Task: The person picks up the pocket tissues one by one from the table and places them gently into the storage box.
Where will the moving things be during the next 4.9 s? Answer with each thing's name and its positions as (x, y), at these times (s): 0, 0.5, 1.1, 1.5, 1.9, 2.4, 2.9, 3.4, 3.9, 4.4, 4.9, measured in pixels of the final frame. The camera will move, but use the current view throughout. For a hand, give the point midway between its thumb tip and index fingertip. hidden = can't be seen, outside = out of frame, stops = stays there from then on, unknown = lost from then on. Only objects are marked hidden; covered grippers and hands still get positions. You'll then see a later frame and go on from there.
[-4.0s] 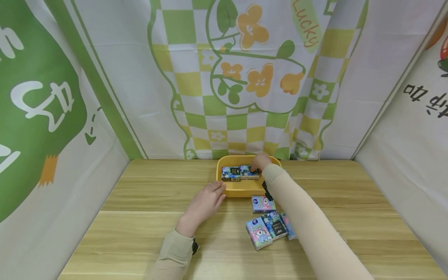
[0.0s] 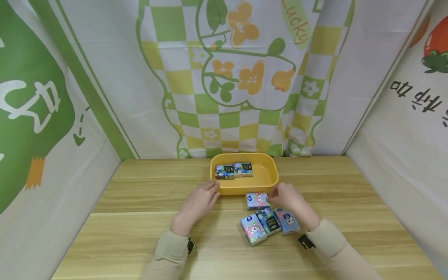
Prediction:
dark blue floral tissue pack: (269, 221) (269, 221) (269, 222) (269, 221) (268, 221) (267, 221) (265, 221) (264, 220) (264, 220) (266, 215) (269, 204)
right hand: (261, 199) (262, 210) (261, 217) (260, 217) (257, 217) (258, 217) (257, 219) (257, 218) (260, 220) (265, 212) (263, 202)

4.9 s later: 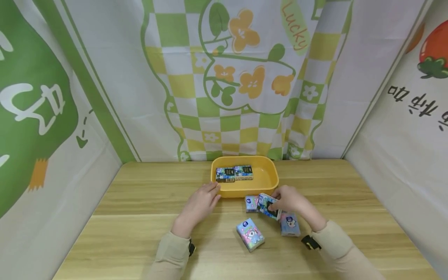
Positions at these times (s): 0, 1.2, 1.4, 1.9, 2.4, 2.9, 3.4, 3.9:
dark blue floral tissue pack: (270, 206) (271, 178) (271, 175) (270, 171) (267, 169) stops
right hand: (263, 204) (264, 172) (264, 169) (267, 167) (263, 165) (259, 166) stops

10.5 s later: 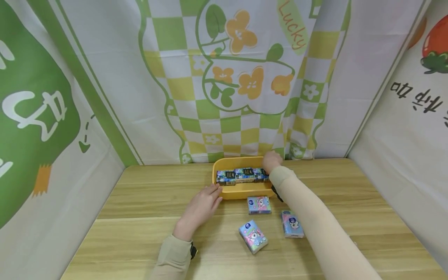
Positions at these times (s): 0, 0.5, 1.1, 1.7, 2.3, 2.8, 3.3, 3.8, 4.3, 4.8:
right hand: (260, 161) (259, 163) (261, 167) (265, 166) (265, 175) (266, 180) (271, 189) (278, 198) (282, 208) (283, 214)

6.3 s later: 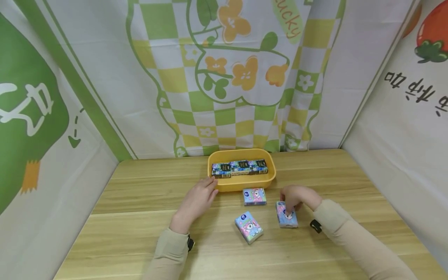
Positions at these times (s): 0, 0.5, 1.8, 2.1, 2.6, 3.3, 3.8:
light blue cartoon tissue pack: (287, 214) (287, 214) (281, 202) (278, 194) (270, 184) (257, 172) (251, 168)
right hand: (278, 207) (278, 208) (273, 194) (271, 186) (266, 176) (256, 166) (249, 162)

